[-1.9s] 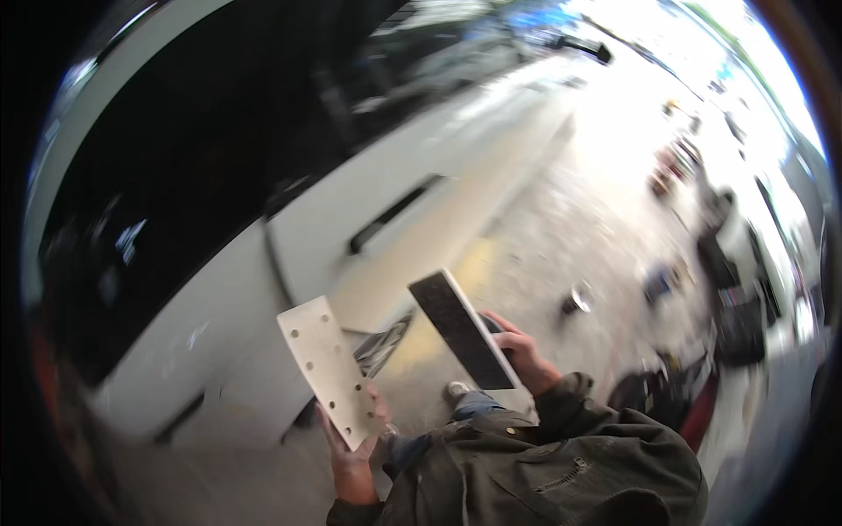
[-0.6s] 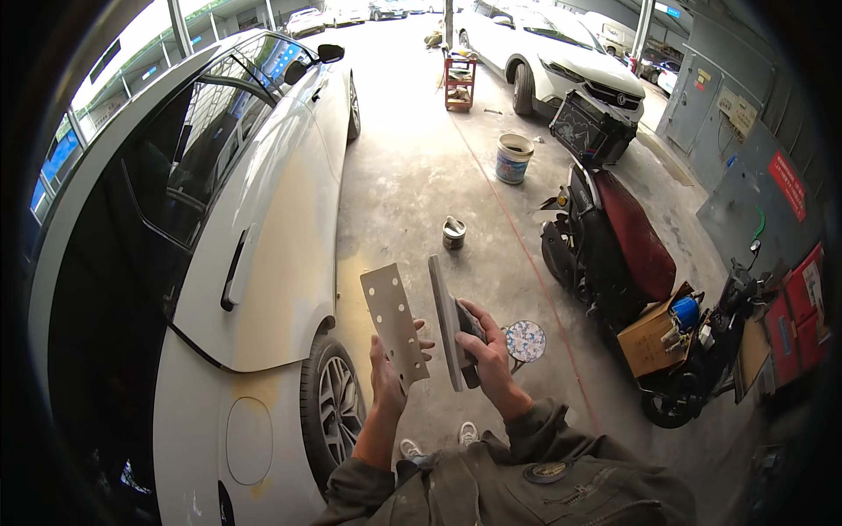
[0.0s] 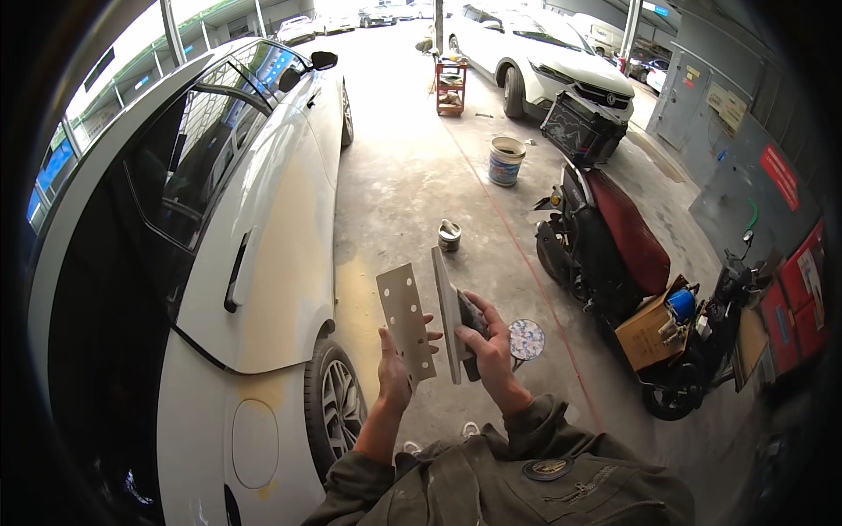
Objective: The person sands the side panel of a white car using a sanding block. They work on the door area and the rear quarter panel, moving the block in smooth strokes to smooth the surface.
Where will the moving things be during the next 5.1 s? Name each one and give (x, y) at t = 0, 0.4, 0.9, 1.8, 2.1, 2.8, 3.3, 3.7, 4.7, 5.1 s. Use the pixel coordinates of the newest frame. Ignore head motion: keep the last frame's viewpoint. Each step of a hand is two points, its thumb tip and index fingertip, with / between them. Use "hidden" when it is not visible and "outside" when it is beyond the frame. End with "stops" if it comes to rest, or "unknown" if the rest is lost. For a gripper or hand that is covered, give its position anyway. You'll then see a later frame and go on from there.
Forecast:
white sanding block with black grip: (454, 317) (461, 321) (466, 319) (426, 329) (421, 327) (424, 348) (393, 301) (381, 259) (403, 186) (405, 180)
perforated yellow sandpaper sheet: (407, 323) (417, 334) (421, 335) hidden hidden hidden (375, 296) (363, 252) (397, 188) (401, 182)
left hand: (378, 326)/(422, 313) (391, 328)/(428, 312) (396, 329)/(432, 313) (384, 335)/(428, 307) (381, 335)/(426, 310) (419, 352)/(404, 310) (406, 332)/(378, 307) (369, 284)/(361, 269) (319, 207)/(313, 210) (321, 198)/(313, 194)
right hand: (460, 328)/(463, 295) (468, 333)/(473, 300) (471, 335)/(482, 301) (439, 366)/(451, 326) (434, 364)/(446, 326) (436, 361)/(435, 325) (395, 297)/(390, 287) (381, 254)/(378, 252) (404, 181)/(398, 183) (407, 175)/(401, 178)

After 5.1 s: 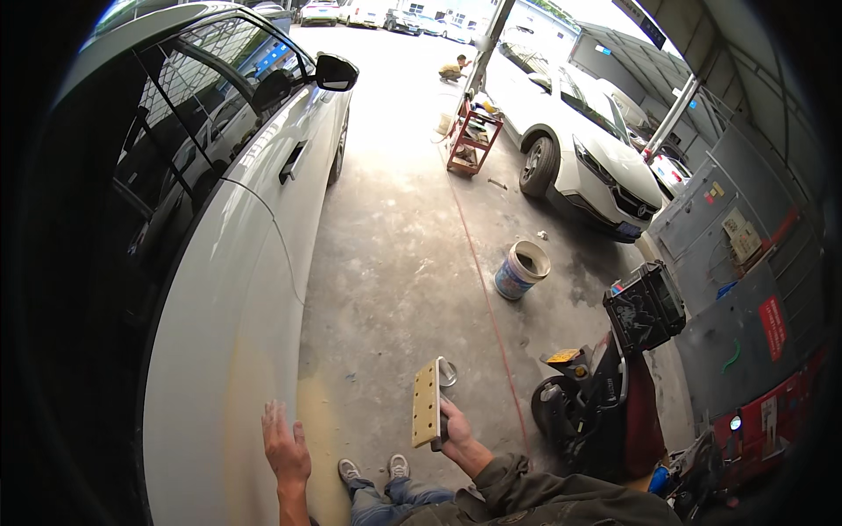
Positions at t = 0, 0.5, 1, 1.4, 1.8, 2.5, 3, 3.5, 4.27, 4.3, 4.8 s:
white sanding block with black grip: (433, 404) (411, 401) (450, 412) (502, 444) (488, 434) (475, 473) outside (292, 513) (236, 524) (229, 512) (228, 476)
perforated yellow sandpaper sheet: (425, 404) (404, 400) (445, 410) (498, 441) (483, 432) (470, 472) outside hidden hidden hidden hidden
left hand: (296, 426)/(279, 406) (281, 429)/(267, 403) (245, 354)/(248, 314) (264, 333)/(267, 296) (266, 375)/(270, 341) unknown
right hand: (438, 398)/(426, 391) (416, 394)/(404, 391) (458, 406)/(447, 403) (511, 440)/(500, 438) (496, 429)/(486, 427) (483, 470)/(474, 466) (463, 525)/(452, 519) (296, 517)/(294, 494) (235, 524)/(236, 493) (232, 523)/(233, 492) (230, 489)/(237, 457)

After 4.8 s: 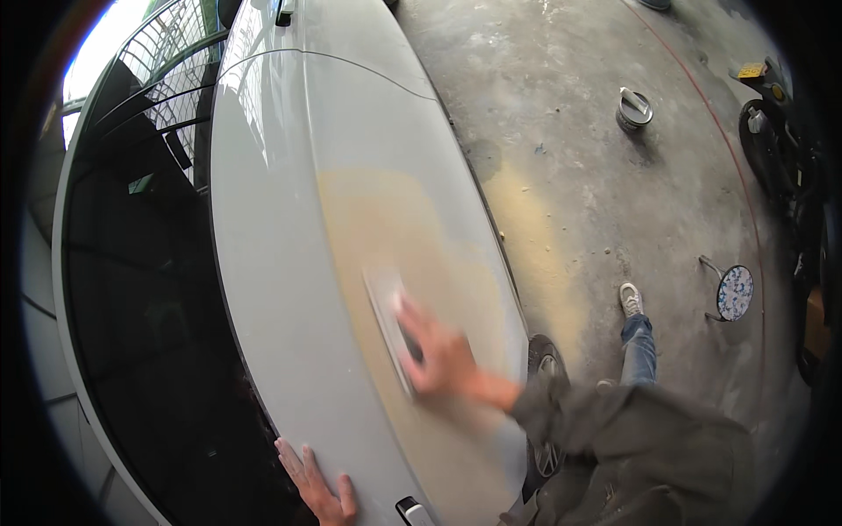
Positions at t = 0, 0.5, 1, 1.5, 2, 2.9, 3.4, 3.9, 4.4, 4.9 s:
white sanding block with black grip: (396, 331) (405, 293) (420, 250) (441, 232) (432, 213) (436, 451) (421, 420) (405, 399) (420, 396) (438, 391)
left hand: (342, 478)/(303, 443) (341, 478)/(301, 445) (342, 478)/(298, 448) (338, 472)/(292, 439) (329, 473)/(286, 440) (325, 463)/(284, 425) (326, 462)/(285, 424) (321, 469)/(279, 432) (317, 469)/(269, 434) (311, 467)/(265, 431)
right hand: (405, 347)/(398, 299) (414, 317)/(409, 273) (424, 260)/(424, 219) (441, 245)/(445, 212) (428, 220)/(429, 192) (444, 470)/(431, 433) (430, 445)/(412, 401) (430, 429)/(404, 384) (435, 427)/(421, 388) (437, 419)/(438, 375)

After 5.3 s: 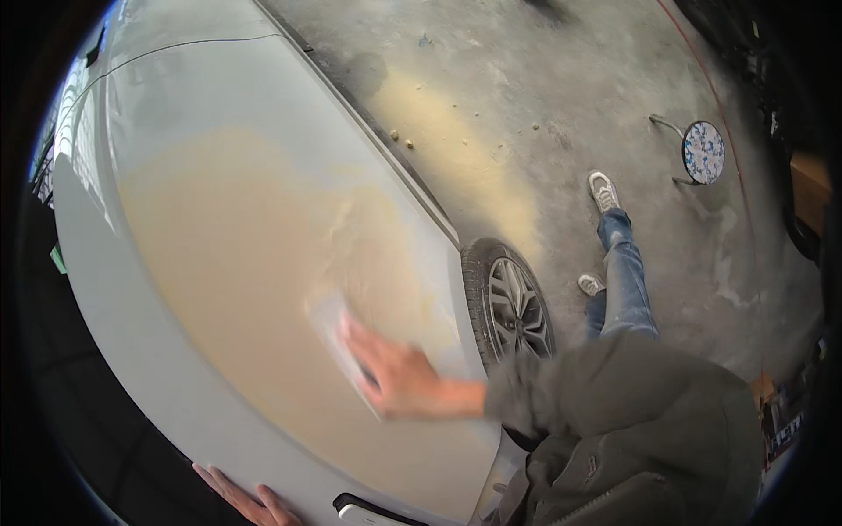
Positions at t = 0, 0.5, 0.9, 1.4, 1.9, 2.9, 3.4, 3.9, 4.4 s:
white sanding block with black grip: (349, 351) (369, 370) (383, 362) (399, 327) (408, 263) (394, 258) (388, 278) (369, 237) (354, 259)
right hand: (363, 381)/(346, 329) (382, 392)/(369, 334) (394, 383)/(380, 324) (406, 346)/(398, 294) (405, 274)/(404, 233) (395, 263)/(387, 226) (394, 288)/(376, 243) (370, 243)/(360, 202) (356, 257)/(338, 214)

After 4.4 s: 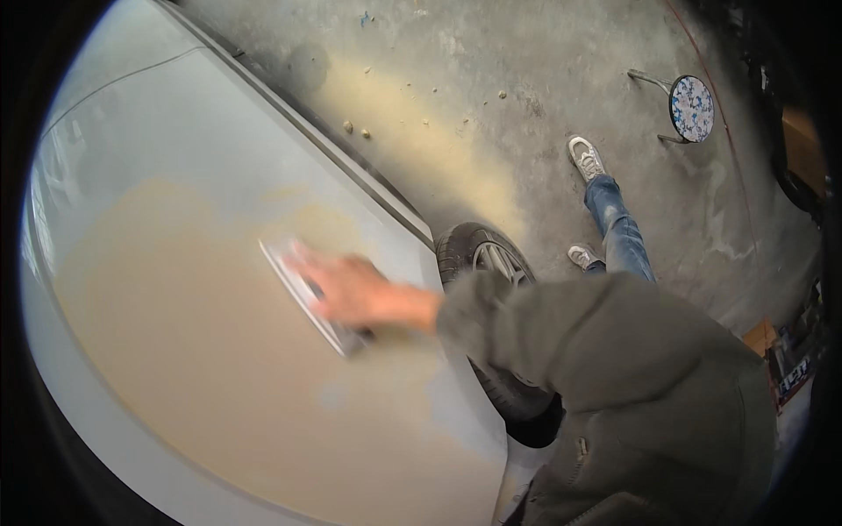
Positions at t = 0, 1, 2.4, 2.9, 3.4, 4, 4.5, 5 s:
white sanding block with black grip: (312, 295) (382, 394) (322, 455) (291, 407) (284, 357) (294, 241) (512, 334) (585, 367)
left hand: outside outside outside outside outside outside/(224, 524) (266, 512)/(224, 521) outside
right hand: (314, 294)/(286, 246) (387, 405)/(359, 357) (351, 466)/(296, 451) (318, 415)/(265, 395) (302, 368)/(259, 329) (295, 248)/(279, 208) (518, 339)/(496, 295) (591, 373)/(567, 354)

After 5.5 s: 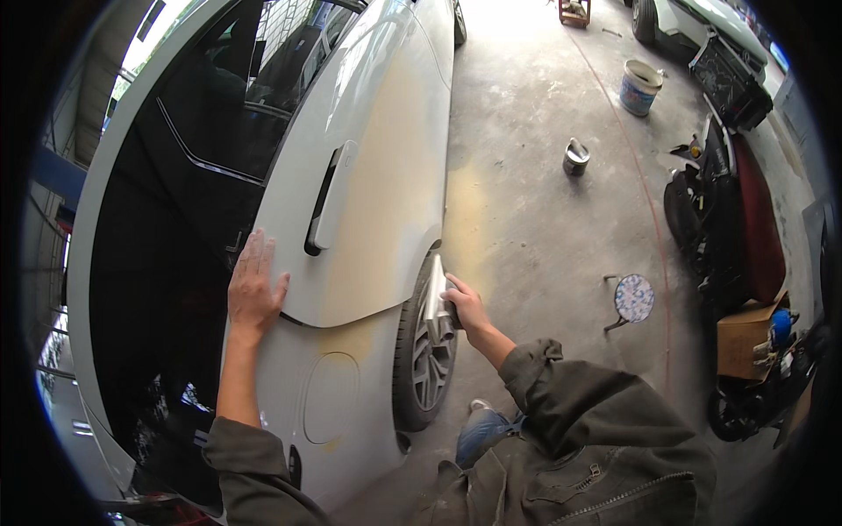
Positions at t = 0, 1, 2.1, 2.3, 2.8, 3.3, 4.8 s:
white sanding block with black grip: (438, 300) (361, 210) (336, 292) (386, 233) (391, 242) (372, 280) (341, 317)
left hand: (281, 276)/(269, 239) (280, 276)/(290, 241) (265, 275)/(280, 242) (272, 271)/(287, 238) (273, 264)/(287, 235) (274, 262)/(288, 234) (287, 247)/(296, 224)
right hand: (444, 292)/(443, 275) (358, 219)/(372, 188) (330, 313)/(346, 266) (381, 241)/(395, 219) (388, 243)/(404, 221) (367, 286)/(387, 258) (341, 320)/(360, 286)

